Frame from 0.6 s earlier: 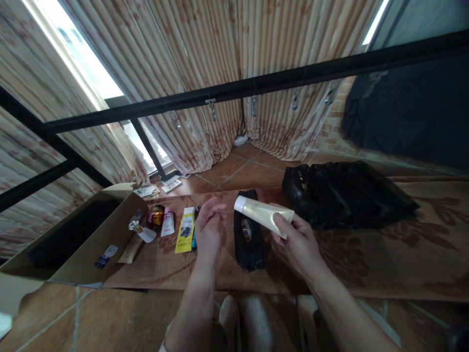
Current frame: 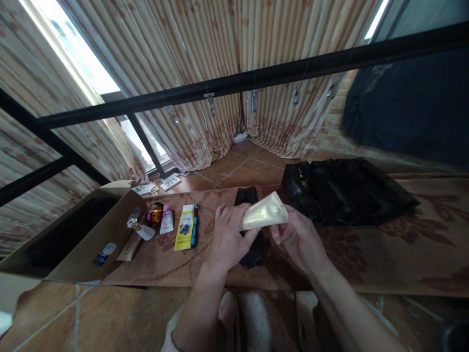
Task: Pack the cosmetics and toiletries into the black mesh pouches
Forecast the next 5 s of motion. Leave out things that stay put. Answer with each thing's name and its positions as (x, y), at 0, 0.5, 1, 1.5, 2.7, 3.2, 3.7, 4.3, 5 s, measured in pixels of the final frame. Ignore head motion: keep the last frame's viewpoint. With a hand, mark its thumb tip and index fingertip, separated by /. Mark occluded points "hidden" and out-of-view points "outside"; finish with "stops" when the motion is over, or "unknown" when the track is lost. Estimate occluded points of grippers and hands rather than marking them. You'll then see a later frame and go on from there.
cream tube with white cap: (262, 213) (224, 201) (225, 206) (228, 208) (255, 239) stops
blue toothbrush: (195, 226) (195, 226) (195, 226) (195, 226) (195, 226) (195, 226) (195, 226) (199, 219) (230, 203)
left hand: (257, 225)/(253, 207) (227, 206)/(232, 214) (239, 211)/(237, 213) (238, 211)/(240, 212) (253, 228)/(254, 236) (234, 216)/(241, 217) (193, 225)/(190, 221) (200, 232)/(199, 231) (234, 212)/(234, 214)
right hand: (287, 211)/(271, 210) (264, 215)/(263, 215) (257, 225)/(256, 209) (257, 225)/(254, 220) (264, 227)/(258, 223) stops

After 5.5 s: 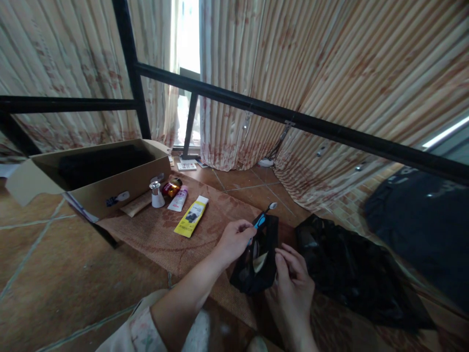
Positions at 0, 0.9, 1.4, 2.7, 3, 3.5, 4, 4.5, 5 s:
blue toothbrush: (260, 221) (261, 242) (259, 242) (256, 249) stops
left hand: (257, 230)/(256, 236) (271, 246)/(265, 236) (263, 245)/(265, 238) (258, 245)/(261, 243) (266, 243)/(262, 242) (258, 234)/(257, 232) (259, 245)/(254, 221) (260, 247)/(258, 223) (206, 211)/(198, 200)

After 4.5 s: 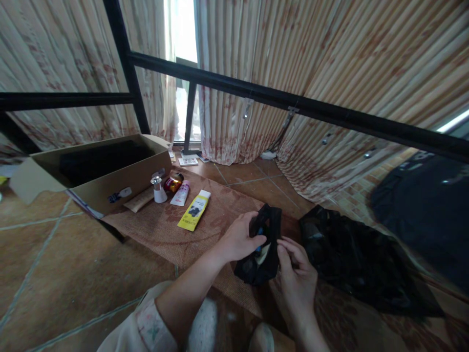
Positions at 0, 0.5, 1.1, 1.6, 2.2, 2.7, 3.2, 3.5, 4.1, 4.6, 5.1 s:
yellow tube with white cap: (194, 211) (194, 211) (200, 205) (217, 206) (258, 208) (255, 211) (249, 212) (247, 213) (240, 213) (235, 209) (231, 207)
left hand: (263, 239)/(261, 215) (208, 205)/(199, 194) (202, 217)/(194, 204) (223, 212)/(217, 205) (257, 212)/(264, 203) (259, 222)/(266, 204) (257, 225)/(264, 204) (257, 223)/(264, 207) (253, 203)/(254, 210) (248, 196)/(246, 211) (241, 191)/(236, 212)

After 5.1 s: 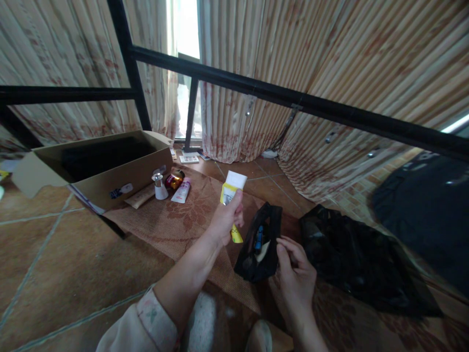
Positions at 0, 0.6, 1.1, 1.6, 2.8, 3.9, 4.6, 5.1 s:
yellow tube with white cap: (232, 204) (242, 208) (246, 211) (234, 208) (241, 218) (245, 205) stops
left hand: (243, 188)/(237, 210) (227, 188)/(258, 200) (239, 190)/(259, 203) (229, 185)/(244, 200) (251, 201)/(249, 196) (247, 205)/(245, 194) (247, 206)/(244, 194) (248, 208)/(244, 200)

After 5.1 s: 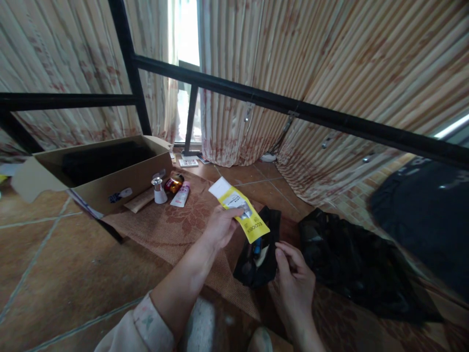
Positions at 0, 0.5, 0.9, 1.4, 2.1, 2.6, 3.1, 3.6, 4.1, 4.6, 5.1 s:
yellow tube with white cap: (240, 210) (248, 214) (256, 225) (252, 217) (272, 216) (273, 215) (275, 215) (275, 214) (274, 214) (271, 212) (278, 215)
black mesh pouch: (258, 248) (258, 249) (256, 255) (256, 265) stops
left hand: (247, 212)/(243, 204) (255, 219)/(252, 209) (265, 232)/(263, 216) (262, 220)/(258, 209) (278, 250)/(283, 244) (276, 231)/(274, 240) (273, 232)/(273, 238) (274, 233)/(273, 238) (272, 232)/(271, 239) (271, 230)/(269, 237) (276, 235)/(274, 241)
right hand: (280, 252)/(276, 246) (279, 252)/(275, 245) (276, 252)/(272, 247) (276, 257)/(272, 252) (279, 255)/(274, 255) (273, 255)/(268, 255) (272, 254)/(276, 245) (271, 256)/(274, 246) (272, 257)/(271, 246) (276, 257)/(269, 247) (272, 255)/(272, 251)

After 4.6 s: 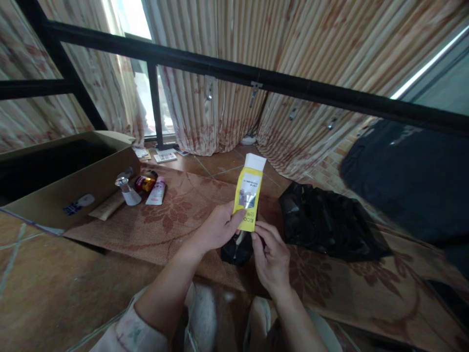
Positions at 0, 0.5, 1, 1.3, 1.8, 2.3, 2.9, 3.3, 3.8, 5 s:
yellow tube with white cap: (248, 194) (256, 195) (258, 198) (255, 198) (264, 214) (274, 231) (243, 226) stops
black mesh pouch: (238, 245) (238, 245) (238, 245) (238, 245) (241, 235) (242, 230) (241, 230) (240, 230) (242, 230) (244, 231)
left hand: (248, 211)/(247, 218) (252, 215)/(252, 221) (254, 215)/(253, 223) (253, 215)/(251, 223) (251, 214)/(253, 215) (230, 219)/(236, 207) (233, 220)/(241, 209) (235, 221)/(240, 209) (236, 216)/(241, 210) (228, 221)/(228, 232)

